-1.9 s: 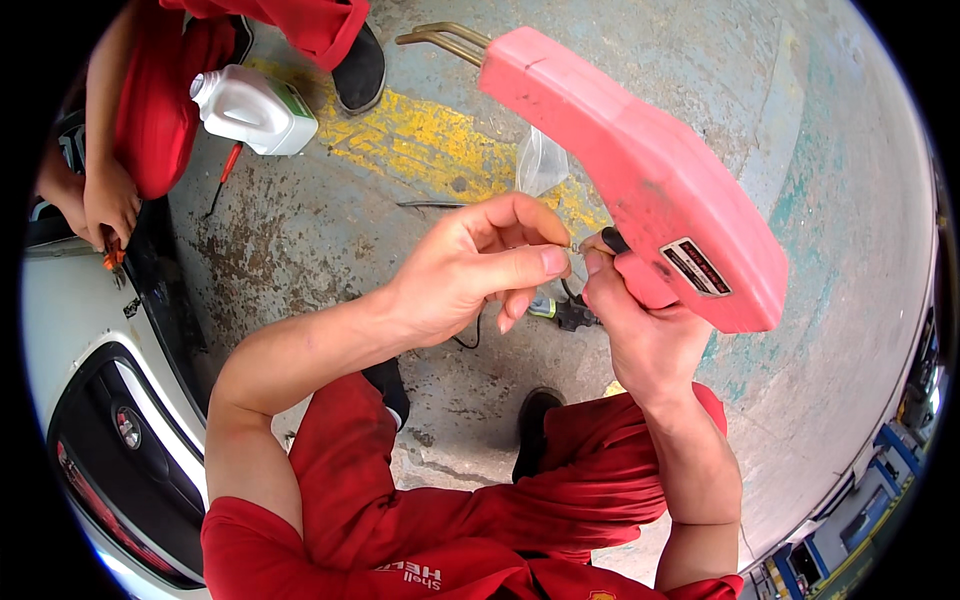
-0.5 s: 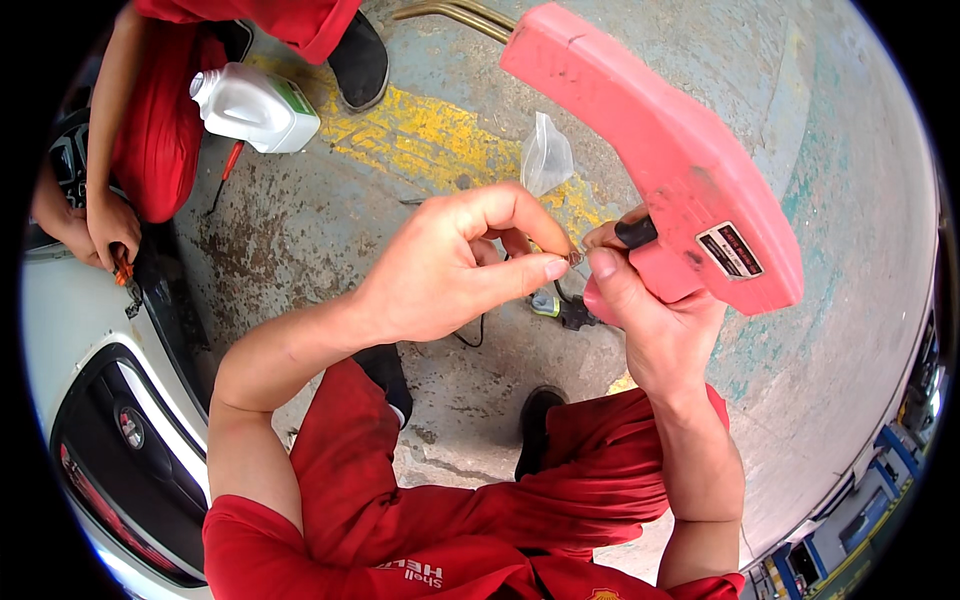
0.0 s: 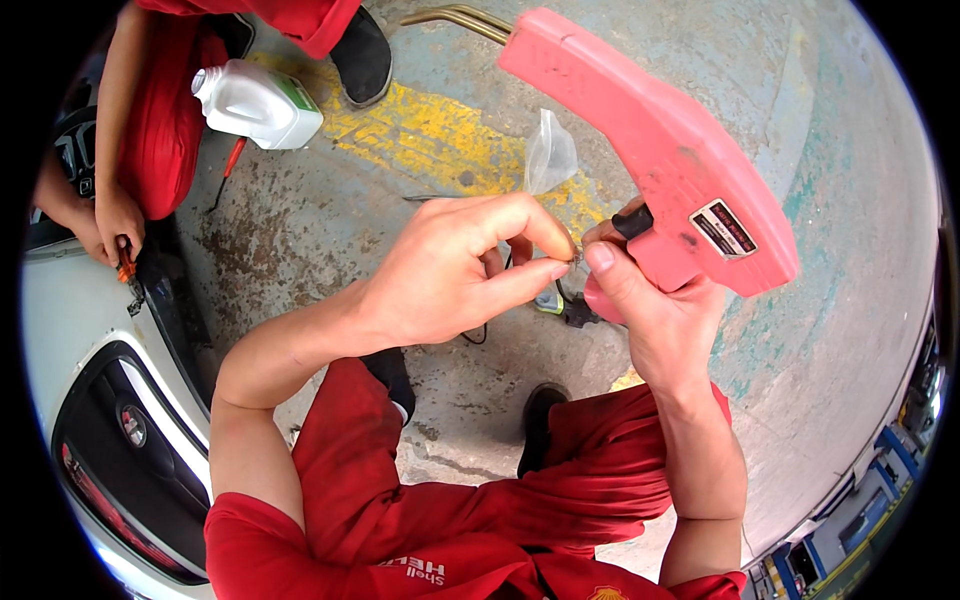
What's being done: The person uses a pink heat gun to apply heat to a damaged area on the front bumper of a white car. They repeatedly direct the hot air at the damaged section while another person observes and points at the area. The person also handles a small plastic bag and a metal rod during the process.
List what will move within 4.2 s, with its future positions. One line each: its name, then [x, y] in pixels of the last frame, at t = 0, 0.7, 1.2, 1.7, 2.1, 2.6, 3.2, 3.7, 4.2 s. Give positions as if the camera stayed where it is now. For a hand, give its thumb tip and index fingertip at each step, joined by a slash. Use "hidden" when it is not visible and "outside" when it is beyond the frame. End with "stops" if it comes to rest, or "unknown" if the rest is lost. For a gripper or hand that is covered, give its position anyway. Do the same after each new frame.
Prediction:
pink heat gun (plastic welder): [678, 165] [657, 160] [651, 160] [665, 168] [702, 158] [670, 164] [700, 161] [709, 163] [723, 164]
left hand: [551, 270]/[551, 257] [539, 260]/[545, 251] [542, 256]/[547, 245] [550, 254]/[549, 256] [543, 241]/[548, 237] [544, 232]/[552, 224] [532, 162]/[528, 163] [524, 151]/[522, 155] [562, 169]/[548, 163]
right hand: [595, 251]/[610, 223] [588, 234]/[589, 227] [585, 253]/[587, 228] [583, 260]/[584, 242] [611, 233]/[616, 215] [601, 234]/[614, 214] [628, 222]/[640, 205] [633, 224]/[645, 207] [656, 202]/[658, 187]

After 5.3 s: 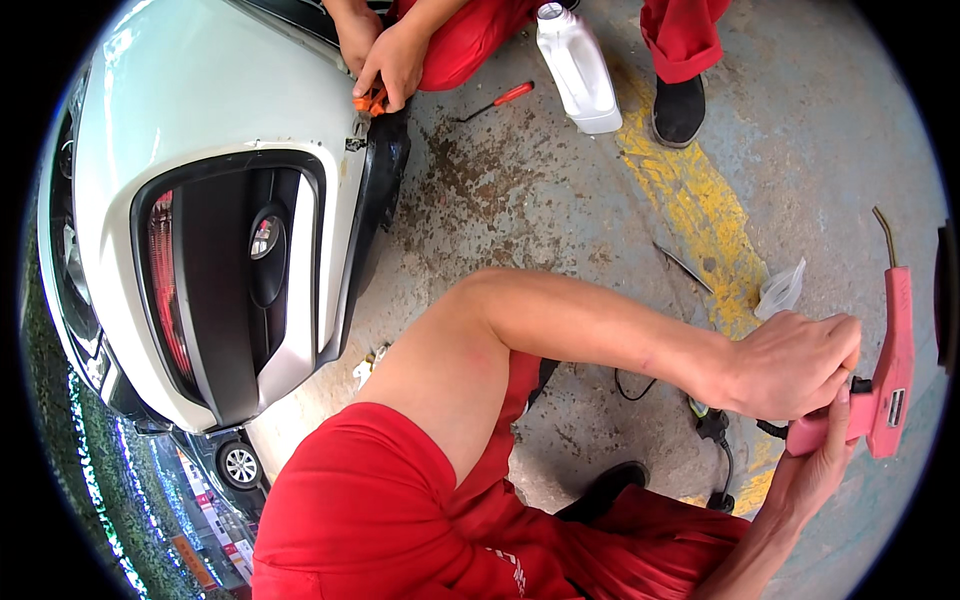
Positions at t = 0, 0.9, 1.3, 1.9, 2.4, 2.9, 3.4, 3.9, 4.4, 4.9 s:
small metal staple: hidden hidden hidden hidden [834, 377] [856, 217] [845, 195] [851, 186] [847, 210] [851, 218]
left hand: [837, 370]/[835, 355] [836, 394]/[835, 372] [838, 395]/[835, 372] [835, 387]/[833, 381] [828, 372]/[833, 364] [839, 212]/[854, 206] [822, 186]/[842, 170] [835, 185]/[850, 172] [828, 224]/[852, 194] [831, 232]/[854, 205]
right hand: [848, 393]/[846, 374] [847, 400]/[846, 372] [847, 400]/[845, 373] [842, 401]/[845, 378] [837, 393]/[843, 389] [879, 429]/[856, 407] [870, 431]/[841, 407] [868, 426]/[838, 404] [867, 426]/[837, 407] [869, 429]/[835, 413]

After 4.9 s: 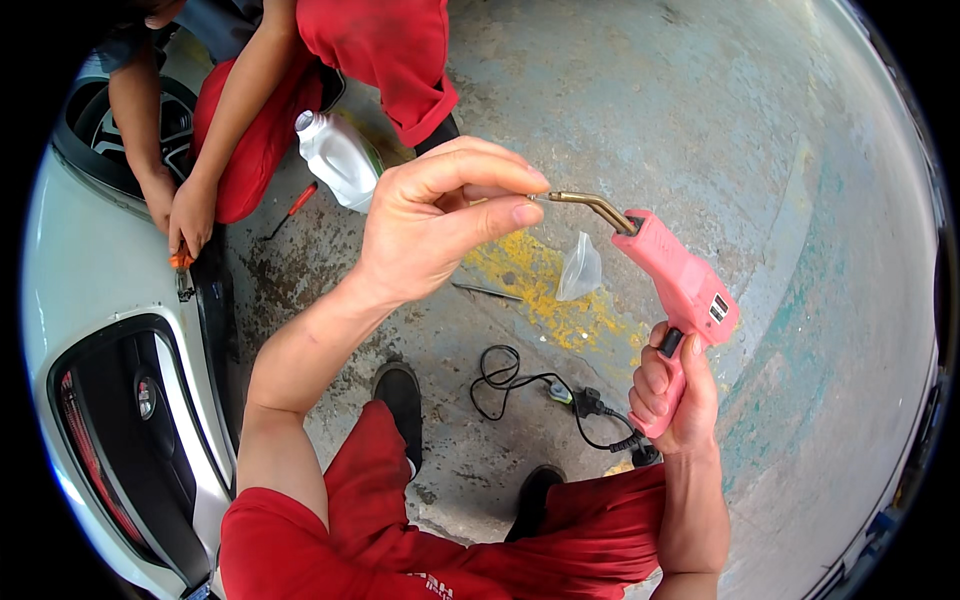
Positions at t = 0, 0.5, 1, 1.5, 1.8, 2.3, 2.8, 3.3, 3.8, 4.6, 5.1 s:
small metal staple: [538, 196] [545, 199] [539, 191] [540, 192] [540, 191] [541, 191] [540, 189] hidden hidden hidden [516, 204]
left hand: [525, 219]/[534, 186] [531, 220]/[541, 188] [524, 215]/[531, 182] [527, 215]/[536, 183] [527, 214]/[535, 182] [530, 213]/[538, 182] [533, 214]/[539, 179] [527, 217]/[534, 191] [518, 211]/[522, 190] [519, 205]/[518, 185] [495, 230]/[510, 149]
right hand: [703, 333]/[658, 340] [703, 333]/[657, 339] [708, 333]/[662, 338] [703, 333]/[658, 341] [703, 334]/[658, 340] [700, 333]/[656, 338] [699, 334]/[651, 336] [695, 336]/[645, 340] [691, 339]/[639, 346] stops

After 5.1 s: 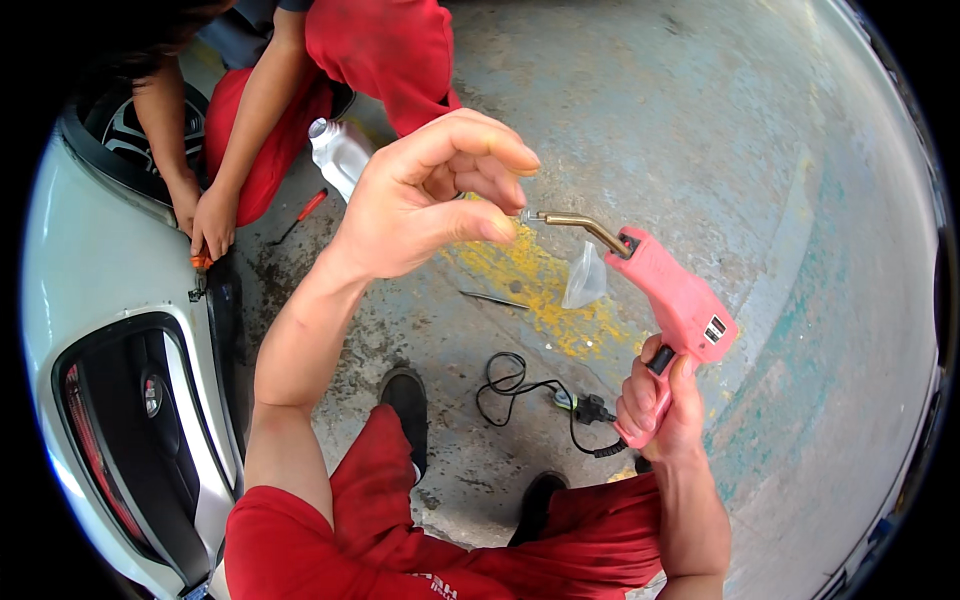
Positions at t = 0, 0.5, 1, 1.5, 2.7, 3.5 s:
pink heat gun (plastic welder): [686, 309] [681, 315] [678, 314] [690, 309] [589, 396] hidden
small metal staple: [526, 216] [512, 241] [520, 237] hidden hidden hidden
left hand: [509, 243]/[524, 165] [498, 268]/[526, 183] [509, 267]/[528, 187] [539, 231]/[540, 184] [402, 501]/[383, 496] unknown
right hand: [697, 354]/[648, 357] [687, 364]/[645, 366] [680, 364]/[643, 371] [697, 345]/[658, 351] [566, 432]/[565, 432] unknown

